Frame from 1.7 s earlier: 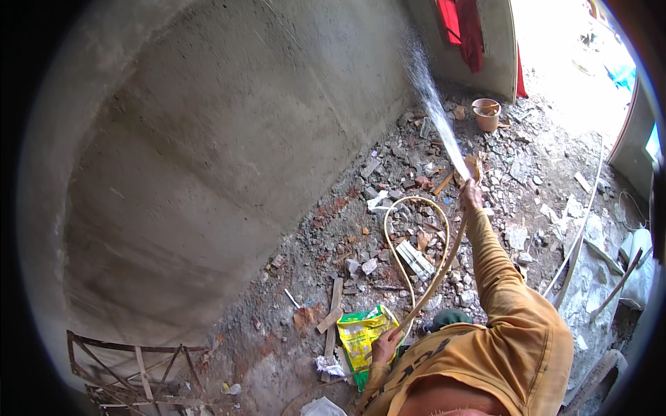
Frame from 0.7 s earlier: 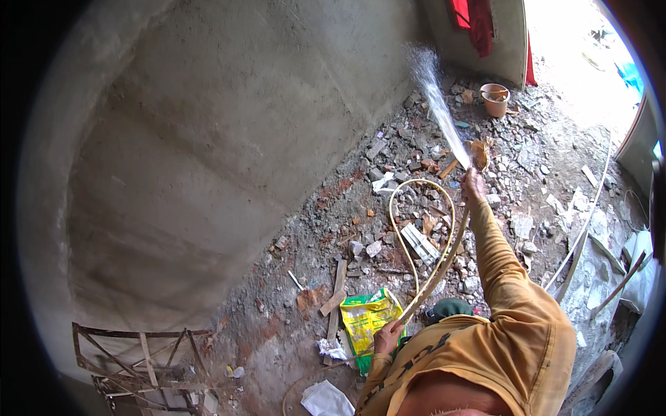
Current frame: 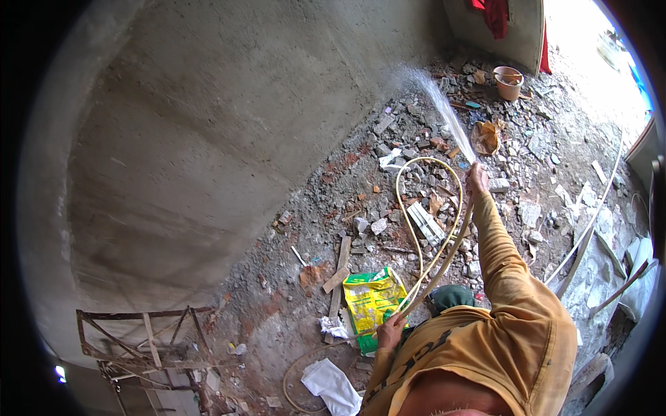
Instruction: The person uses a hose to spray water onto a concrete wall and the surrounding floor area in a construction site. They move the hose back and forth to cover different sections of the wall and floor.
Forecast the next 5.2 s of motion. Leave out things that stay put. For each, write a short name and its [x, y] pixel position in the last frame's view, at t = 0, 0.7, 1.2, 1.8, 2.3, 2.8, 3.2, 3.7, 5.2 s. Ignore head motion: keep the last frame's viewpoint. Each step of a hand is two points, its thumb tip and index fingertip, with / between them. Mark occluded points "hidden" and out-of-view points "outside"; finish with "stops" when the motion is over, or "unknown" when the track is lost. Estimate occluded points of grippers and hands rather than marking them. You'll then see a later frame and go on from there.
long pale yellow water hose: [445, 264] [429, 278] [424, 278] [403, 304] [372, 339] [359, 337] [373, 329] [380, 333] [374, 333]
left hand: [406, 320]/[401, 315] [398, 345]/[396, 342] [399, 341]/[396, 338] [381, 360]/[381, 359] [370, 383]/[369, 378] [358, 370]/[356, 365] [357, 370]/[357, 365] [356, 372]/[357, 367] [367, 381]/[364, 379]
right hand: [477, 162]/[467, 175] [425, 188]/[421, 203] [419, 182]/[415, 201] [393, 216]/[391, 231] [337, 268]/[342, 281] [336, 262]/[336, 275] [371, 247]/[366, 260] [387, 254]/[383, 266] [354, 256]/[353, 269]

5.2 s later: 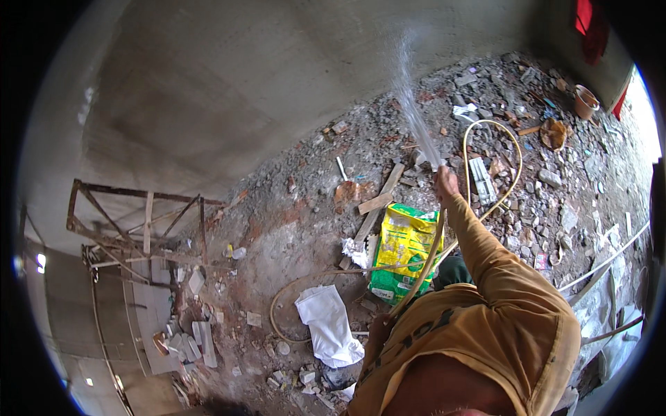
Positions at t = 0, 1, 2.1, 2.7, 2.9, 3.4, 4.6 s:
long pale yellow water hose: [430, 260] [390, 266] [401, 252] [382, 245] [375, 243] [352, 253] [354, 266]
left hand: [394, 318]/[389, 316] [377, 325]/[375, 321] [381, 307]/[379, 305] [372, 293]/[369, 287] [371, 287]/[366, 281] [370, 293]/[367, 291] [373, 310]/[371, 308]
right hand: [441, 167]/[434, 180] [362, 179]/[365, 195] [384, 154]/[388, 170] [363, 130]/[365, 152] [344, 121]/[347, 147] [275, 161]/[291, 177] [281, 187]/[291, 193]

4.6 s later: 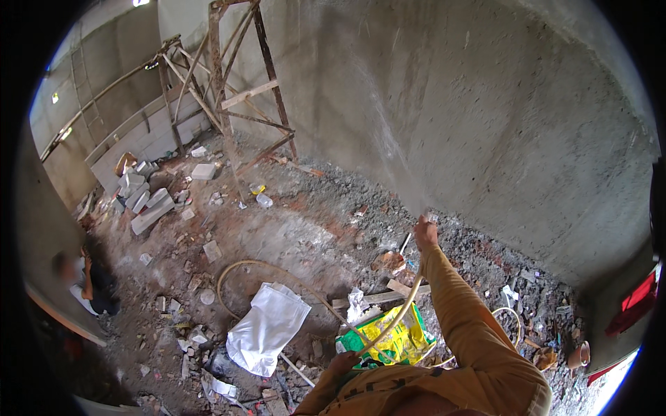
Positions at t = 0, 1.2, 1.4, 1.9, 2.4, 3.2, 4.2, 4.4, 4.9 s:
long pale yellow water hose: [396, 318] [421, 342] [408, 344] [325, 309] [264, 280] [221, 180] [171, 157] stops
left hand: [361, 360]/[356, 357] [367, 381]/[359, 378] [354, 379]/[347, 376] [275, 332]/[272, 328] [227, 303]/[228, 297] [191, 192]/[192, 190] [161, 186]/[162, 186] [163, 187]/[165, 187] [167, 188]/[169, 189]
right hand: [421, 217]/[416, 228] [484, 251]/[478, 259] [475, 253]/[466, 261] [424, 218]/[413, 226] [342, 199]/[335, 207] [278, 134]/[274, 140] [193, 108]/[192, 114] [193, 111]/[191, 117] [188, 114]/[188, 121]

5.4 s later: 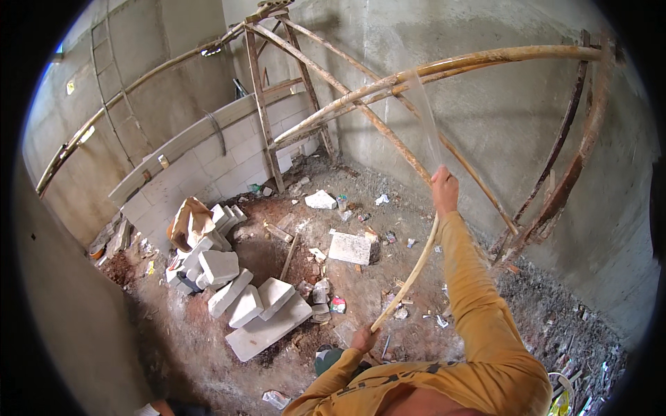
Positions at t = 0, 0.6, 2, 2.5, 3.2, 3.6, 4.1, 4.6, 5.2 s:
long pale yellow water hose: [412, 276] [373, 246] [363, 251] [360, 240] [356, 239] [362, 243] [383, 259] [366, 255] [379, 261]
left hand: [380, 330]/[377, 327] [359, 311]/[359, 311] [350, 313]/[353, 313] [351, 307]/[353, 307] [351, 306]/[352, 308] [353, 311]/[353, 312] [359, 322]/[355, 322] [353, 320]/[349, 324] [359, 325]/[355, 327]
right hand: [443, 167]/[434, 183] [382, 127]/[381, 144] [369, 135]/[371, 151] [354, 123]/[359, 140] [352, 121]/[357, 135] [358, 126]/[363, 141] [392, 148]/[396, 160] [362, 139]/[367, 154] [375, 145]/[380, 160]

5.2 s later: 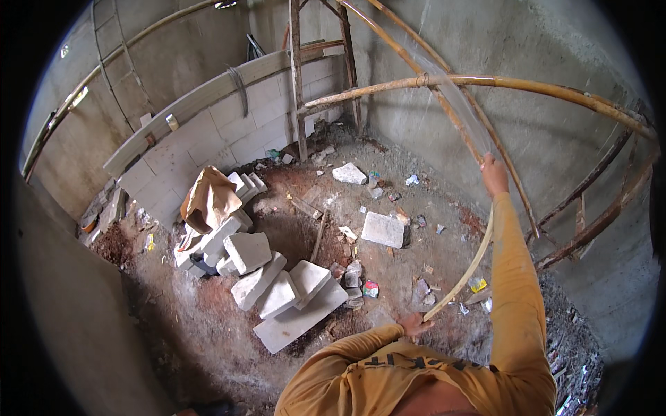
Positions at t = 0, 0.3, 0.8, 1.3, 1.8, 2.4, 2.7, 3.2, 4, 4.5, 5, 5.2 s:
long pale yellow water hose: [471, 268] [473, 268] [477, 263] [476, 251] [474, 255] [475, 261] [480, 272] [480, 283] [467, 272] [473, 278] [474, 282] [474, 283]
left hand: [433, 324]/[425, 325] [434, 323]/[425, 324] [438, 319]/[432, 319] [438, 309]/[431, 309] [436, 314]/[429, 316] [433, 317]/[426, 318] [434, 322]/[426, 321] [429, 326]/[423, 325] [429, 323]/[422, 322] [428, 327]/[420, 327] stops
right hand: [489, 155]/[484, 168] [491, 154]/[486, 166] [502, 146]/[496, 160] [515, 134]/[507, 147] [508, 142]/[500, 153] [520, 152]/[510, 163] [535, 171]/[526, 183] [543, 191]/[533, 202] [510, 165]/[502, 174] [524, 177]/[517, 188] [527, 181]/[518, 188] [531, 185]/[521, 190]

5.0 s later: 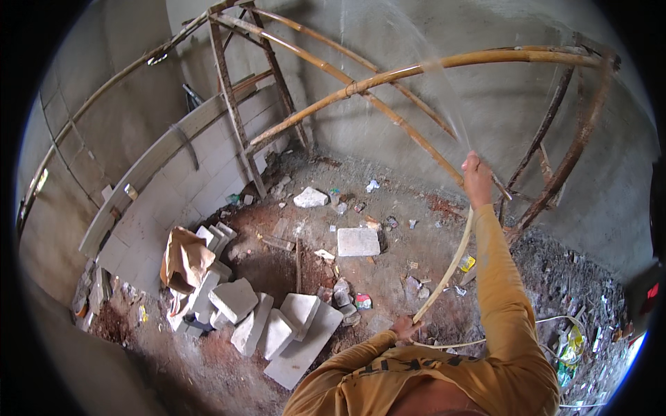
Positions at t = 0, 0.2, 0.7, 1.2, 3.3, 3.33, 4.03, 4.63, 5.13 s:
long pale yellow water hose: [453, 267] [453, 269] [462, 274] [465, 280] [473, 302] [474, 303] [499, 298] [506, 307] [505, 301]
left hand: [423, 323]/[417, 323] [423, 323]/[417, 325] [424, 325]/[421, 327] [422, 327]/[415, 328] [425, 341]/[420, 340] [425, 343]/[420, 341] [442, 334]/[434, 331] [455, 341]/[448, 337] [457, 337]/[448, 335]
right hand: [473, 156]/[467, 165] [478, 158]/[471, 166] [501, 170]/[494, 182] [520, 186]/[510, 192] [528, 210]/[519, 216] [530, 214]/[521, 221] [560, 228]/[551, 235] [541, 230]/[540, 229] [532, 219]/[529, 217]

